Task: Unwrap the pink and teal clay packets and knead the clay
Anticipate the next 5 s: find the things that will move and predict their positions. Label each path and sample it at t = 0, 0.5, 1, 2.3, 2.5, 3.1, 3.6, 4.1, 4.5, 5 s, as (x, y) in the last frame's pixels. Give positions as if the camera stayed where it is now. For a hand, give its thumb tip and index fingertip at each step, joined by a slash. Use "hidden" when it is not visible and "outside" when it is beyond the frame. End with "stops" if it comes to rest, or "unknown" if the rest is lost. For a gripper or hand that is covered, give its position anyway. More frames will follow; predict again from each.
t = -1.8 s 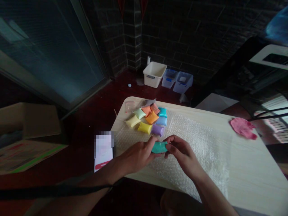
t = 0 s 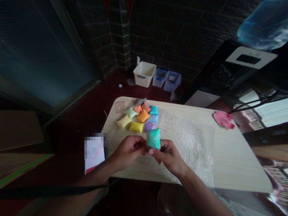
left hand: (153, 149)/(148, 151) (145, 143)/(143, 152) (151, 150)/(148, 148) (151, 150)/(147, 151) (150, 150)/(147, 155) (147, 153)/(146, 158) (154, 152)/(151, 154) (155, 154)/(150, 159) (150, 145)/(148, 153) (152, 152)/(150, 151)
right hand: (148, 151)/(154, 158) (149, 146)/(146, 149) (147, 152)/(148, 155) (147, 151)/(150, 156) (146, 154)/(145, 154) (148, 156)/(144, 159) (147, 154)/(145, 156) (148, 156)/(146, 160) (151, 149)/(145, 155) (149, 154)/(150, 162)

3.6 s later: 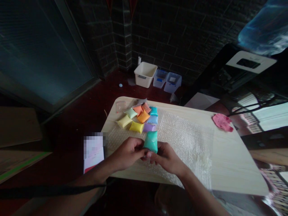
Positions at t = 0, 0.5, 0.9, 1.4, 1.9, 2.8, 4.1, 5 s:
teal clay packet: (151, 142) (153, 145) (153, 140) (151, 142) (153, 147) (150, 148) (148, 151) (149, 148)
left hand: (154, 153)/(151, 155) (155, 155)/(150, 160) (150, 146)/(148, 154) (153, 152)/(150, 152) (151, 153)/(148, 158) (139, 148)/(148, 145) (153, 162)/(147, 161) (151, 151)/(141, 159)
right hand: (147, 155)/(145, 157) (148, 157)/(146, 161) (151, 150)/(145, 156) (150, 154)/(149, 163) (147, 161)/(149, 162) (150, 155)/(151, 140) (157, 153)/(153, 138) (157, 154)/(153, 142)

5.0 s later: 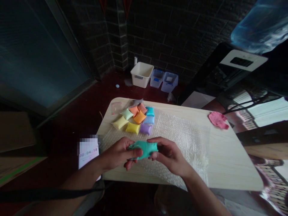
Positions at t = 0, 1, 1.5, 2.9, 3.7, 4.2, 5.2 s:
teal clay packet: (144, 149) (146, 146) (143, 149) (140, 148) (144, 145) (143, 143) (145, 143)
left hand: (146, 152)/(137, 161) (143, 148)/(139, 156) (142, 147)/(139, 144) (142, 134)/(136, 141) (141, 135)/(139, 137) (140, 134)/(135, 140) (143, 139)/(144, 138)
right hand: (153, 156)/(148, 143) (154, 150)/(152, 142) (146, 152)/(147, 150) (144, 157)/(144, 137) (150, 142)/(141, 154) (142, 152)/(144, 141) (147, 149)/(147, 138)

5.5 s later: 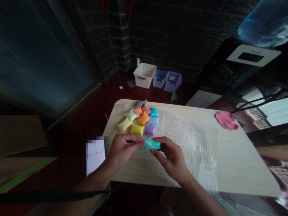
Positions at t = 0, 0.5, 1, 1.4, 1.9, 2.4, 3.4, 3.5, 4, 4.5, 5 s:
left hand: (147, 143)/(144, 140) (150, 147)/(141, 146) (150, 145)/(150, 138) (150, 146)/(151, 143) (149, 143)/(151, 141) (144, 141)/(145, 139) (144, 138)/(144, 141) (144, 137)/(144, 141) (145, 137)/(144, 137) (152, 151)/(150, 139) (152, 149)/(150, 139)

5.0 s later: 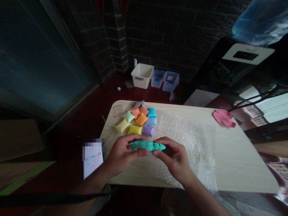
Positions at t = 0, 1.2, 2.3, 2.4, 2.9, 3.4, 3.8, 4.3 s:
teal clay packet: (148, 146) (149, 145) (149, 144) (149, 146) (153, 144) (145, 157) (149, 157) (150, 149)
left hand: (150, 150)/(147, 140) (147, 153)/(145, 139) (146, 146)/(144, 147) (148, 148)/(142, 150) (145, 145)/(140, 150) (149, 145)/(145, 146) (146, 144)/(146, 147) (149, 145)/(147, 146)
right hand: (153, 153)/(155, 145) (160, 153)/(160, 143) (155, 146)/(152, 139) (151, 150)/(151, 141) (154, 147)/(156, 143) (149, 152)/(146, 154) (147, 150)/(149, 153) (152, 142)/(152, 146)

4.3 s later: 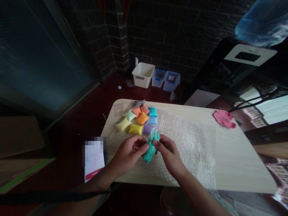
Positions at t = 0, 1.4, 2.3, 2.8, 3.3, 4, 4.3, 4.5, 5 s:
teal clay packet: (151, 148) (144, 146) (142, 149) (148, 146) (148, 139) (149, 140) (149, 140) (149, 140) (153, 140)
left hand: (150, 143)/(148, 144) (147, 147)/(146, 142) (148, 148)/(144, 139) (150, 149)/(143, 133) (153, 149)/(151, 149) (146, 148)/(142, 154) (148, 148)/(141, 155) (150, 150)/(142, 154) (154, 153)/(151, 156)
right hand: (153, 141)/(153, 145) (158, 144)/(157, 147) (152, 153)/(150, 156) (154, 144)/(156, 151) (155, 141)/(154, 145) (147, 150)/(151, 155) (150, 148)/(152, 159) (150, 149)/(150, 157) (149, 155)/(156, 154)

